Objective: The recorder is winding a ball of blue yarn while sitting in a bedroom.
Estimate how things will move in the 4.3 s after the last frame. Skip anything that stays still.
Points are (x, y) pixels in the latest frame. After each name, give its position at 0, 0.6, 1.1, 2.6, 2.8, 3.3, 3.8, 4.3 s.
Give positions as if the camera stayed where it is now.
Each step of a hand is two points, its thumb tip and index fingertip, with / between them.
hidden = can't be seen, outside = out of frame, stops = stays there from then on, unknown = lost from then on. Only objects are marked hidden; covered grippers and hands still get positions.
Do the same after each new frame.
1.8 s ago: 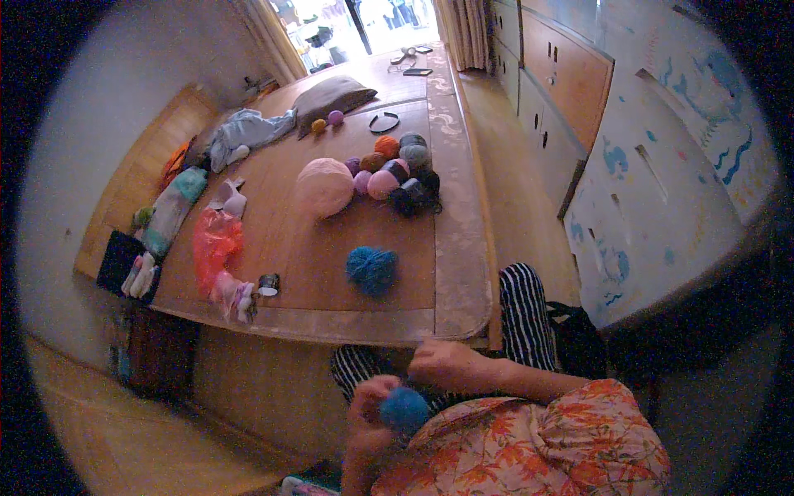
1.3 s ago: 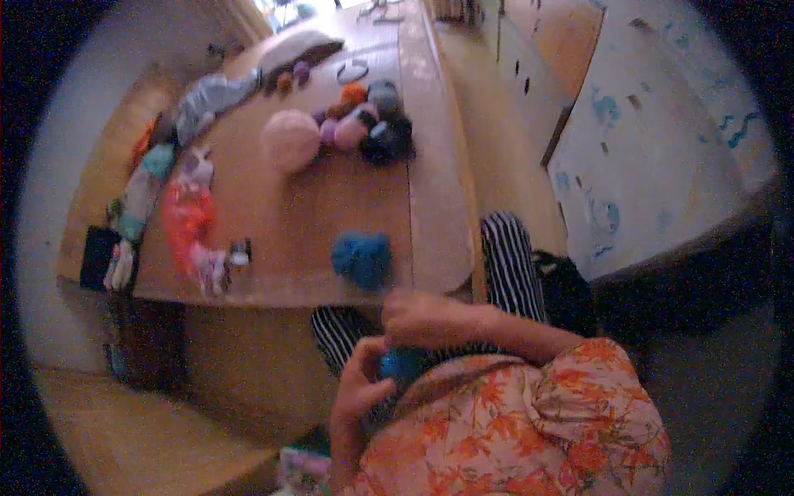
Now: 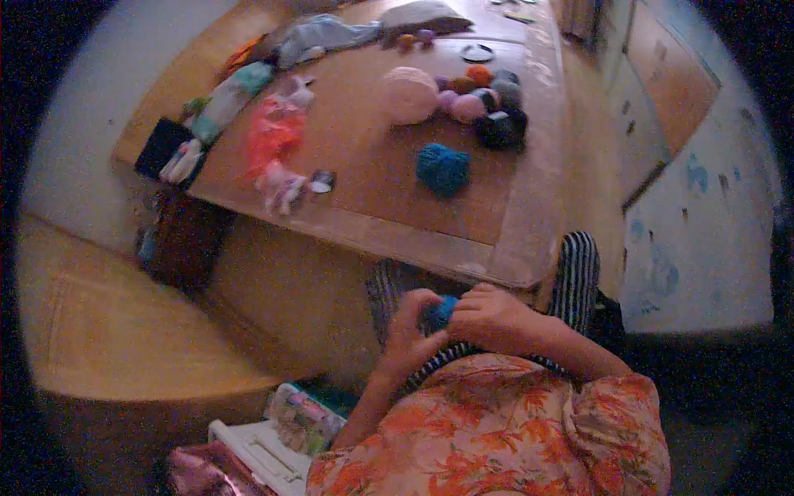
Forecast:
small round blue yarn ball: (440, 314) (420, 297) (416, 296) (424, 311) (425, 317) (417, 307) (437, 343) (431, 445)
loose blue yarn skein: (442, 169) (442, 169) (442, 169) (442, 169) (442, 169) (442, 169) (442, 169) (461, 135)
left hand: (444, 330)/(432, 298) (423, 314)/(406, 283) (413, 318)/(398, 287) (428, 330)/(415, 295) (435, 334)/(425, 301) (423, 324)/(407, 295) (429, 368)/(433, 321) (409, 448)/(438, 420)
right hand: (463, 337)/(457, 332) (451, 329)/(444, 327) (456, 332)/(454, 330) (464, 360)/(460, 353) (457, 353)/(452, 346) (448, 335)/(447, 330) (451, 240)/(435, 231) (435, 180)/(421, 167)

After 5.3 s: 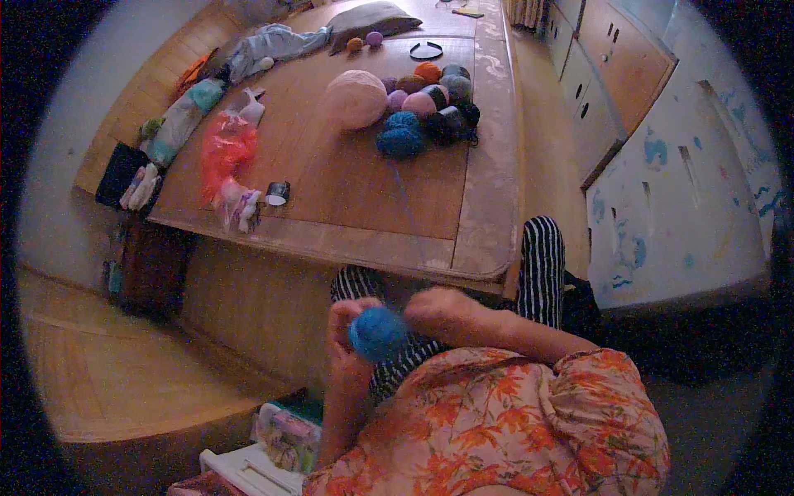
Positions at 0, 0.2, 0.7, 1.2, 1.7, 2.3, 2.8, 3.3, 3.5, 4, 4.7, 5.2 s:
small round blue yarn ball: (377, 334) (388, 316) (378, 304) (384, 304) (377, 302) (382, 309) (409, 372) (406, 408) (386, 388) (399, 318) (412, 331) (410, 332)
left hand: (394, 360)/(374, 319) (391, 332)/(372, 302) (387, 322)/(366, 295) (394, 324)/(373, 295) (379, 309)/(352, 287) (389, 324)/(371, 295) (399, 400)/(406, 353) (366, 459)/(395, 412) (381, 386)/(376, 352) (418, 339)/(396, 298) (418, 351)/(405, 312) (408, 346)/(395, 311)
right hand: (421, 332)/(417, 325) (423, 359)/(419, 354) (422, 343)/(415, 342) (427, 342)/(420, 339) (427, 346)/(417, 343) (429, 339)/(423, 337) (398, 218)/(396, 217) (384, 216)/(369, 204) (409, 319)/(390, 315) (433, 336)/(431, 329) (421, 300)/(421, 293) (420, 303)/(414, 299)

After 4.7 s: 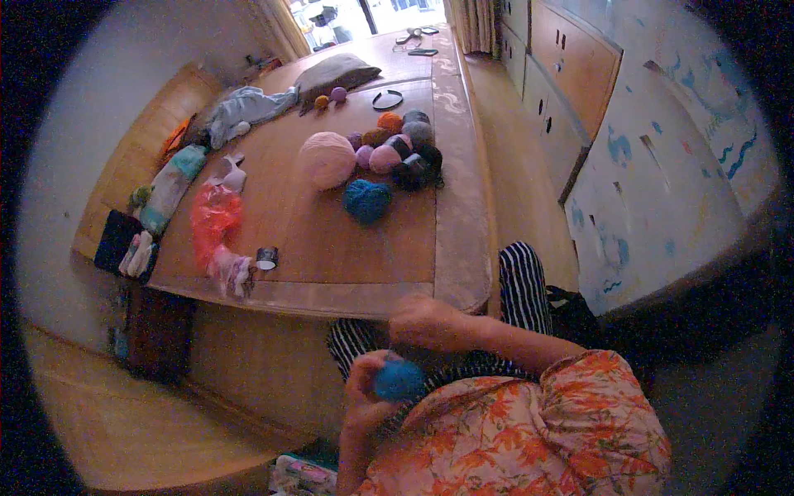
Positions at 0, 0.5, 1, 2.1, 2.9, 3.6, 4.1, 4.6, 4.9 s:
small round blue yarn ball: (398, 381) (399, 380) (397, 379) (355, 364) (395, 377) (359, 359) (357, 365) (365, 361) (402, 375)
left hand: (406, 399)/(390, 363) (399, 394)/(383, 363) (396, 393)/(384, 362) (374, 375)/(353, 350) (393, 391)/(384, 361) (374, 371)/(358, 349) (366, 373)/(347, 352) (374, 367)/(352, 346) (396, 388)/(383, 359)
right hand: (405, 349)/(405, 344) (406, 353)/(400, 350) (402, 354)/(398, 350) (402, 365)/(398, 362) (399, 359)/(394, 357) (403, 360)/(399, 356) (403, 365)/(399, 361) (411, 374)/(408, 369) (406, 354)/(400, 352)

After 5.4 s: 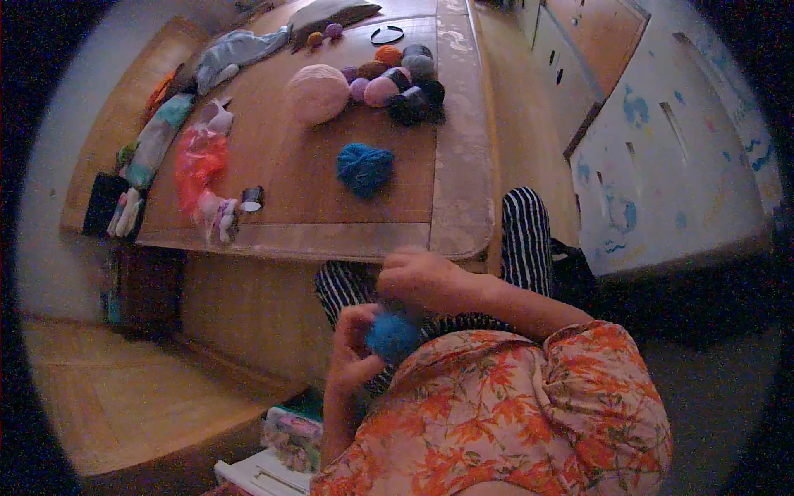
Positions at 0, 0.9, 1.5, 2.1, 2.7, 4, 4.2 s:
small round blue yarn ball: (392, 336) (386, 339) (385, 338) (350, 315) (352, 294) (361, 322) (358, 297)
left hand: (383, 346)/(373, 310) (394, 344)/(379, 312) (391, 344)/(371, 309) (367, 334)/(348, 304) (364, 312)/(341, 287) (375, 330)/(356, 295) (363, 309)/(339, 279)
right hand: (399, 308)/(392, 304) (402, 329)/(399, 324) (397, 295)/(395, 292) (401, 310)/(399, 306) (399, 335)/(394, 332) (391, 303)/(392, 301) (397, 334)/(398, 330)

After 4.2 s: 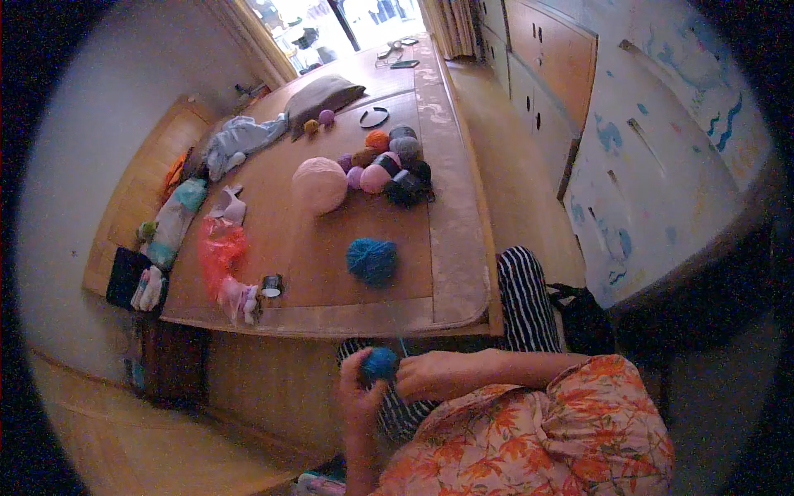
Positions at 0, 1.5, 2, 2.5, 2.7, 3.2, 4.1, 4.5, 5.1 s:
small round blue yarn ball: (378, 366) (380, 371) (374, 373) (376, 372) (427, 395) (430, 401) (410, 392) (388, 378) (417, 396)
left hand: (384, 376)/(360, 352) (393, 388)/(362, 366) (391, 392)/(364, 360) (390, 390)/(362, 365) (426, 410)/(406, 377) (427, 414)/(405, 381) (415, 403)/(399, 374) (400, 391)/(376, 367) (411, 412)/(395, 382)
right hand: (417, 395)/(417, 391) (431, 393)/(426, 390) (438, 397)/(430, 392) (439, 397)/(436, 392) (424, 382)/(421, 377) (426, 372)/(425, 368) (417, 379)/(415, 376) (423, 397)/(424, 394) (417, 379)/(416, 375)

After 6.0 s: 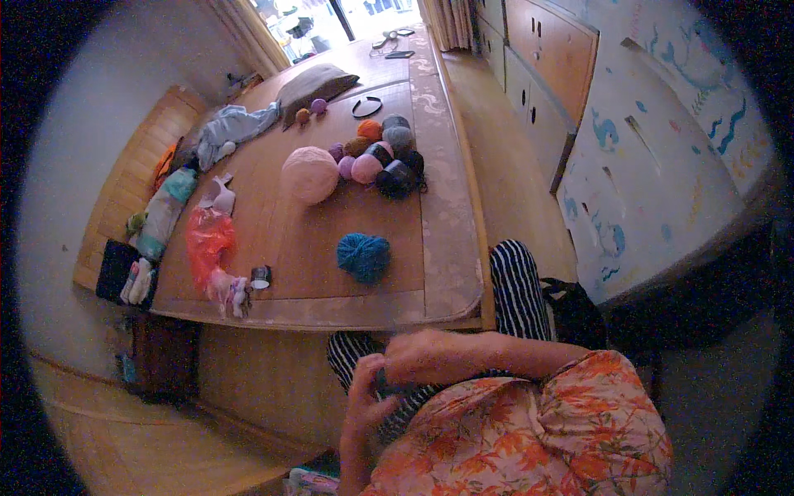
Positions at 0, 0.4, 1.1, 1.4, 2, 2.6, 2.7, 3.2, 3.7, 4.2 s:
small round blue yarn ball: (388, 381) (363, 361) (405, 389) (379, 365) (406, 389) (394, 387) (368, 369) (363, 359) stops
left hand: (402, 392)/(385, 361) (376, 375)/(346, 349) (406, 409)/(386, 370) (398, 385)/(373, 356) (408, 412)/(391, 372) (401, 401)/(381, 367) (384, 389)/(358, 360) (378, 380)/(349, 348) stops
right hand: (412, 386)/(411, 380) (417, 394)/(415, 389) (402, 353)/(401, 350) (415, 394)/(414, 389) (404, 355)/(402, 354) (410, 360)/(409, 356) (411, 374)/(410, 370) (412, 382)/(407, 379) stops

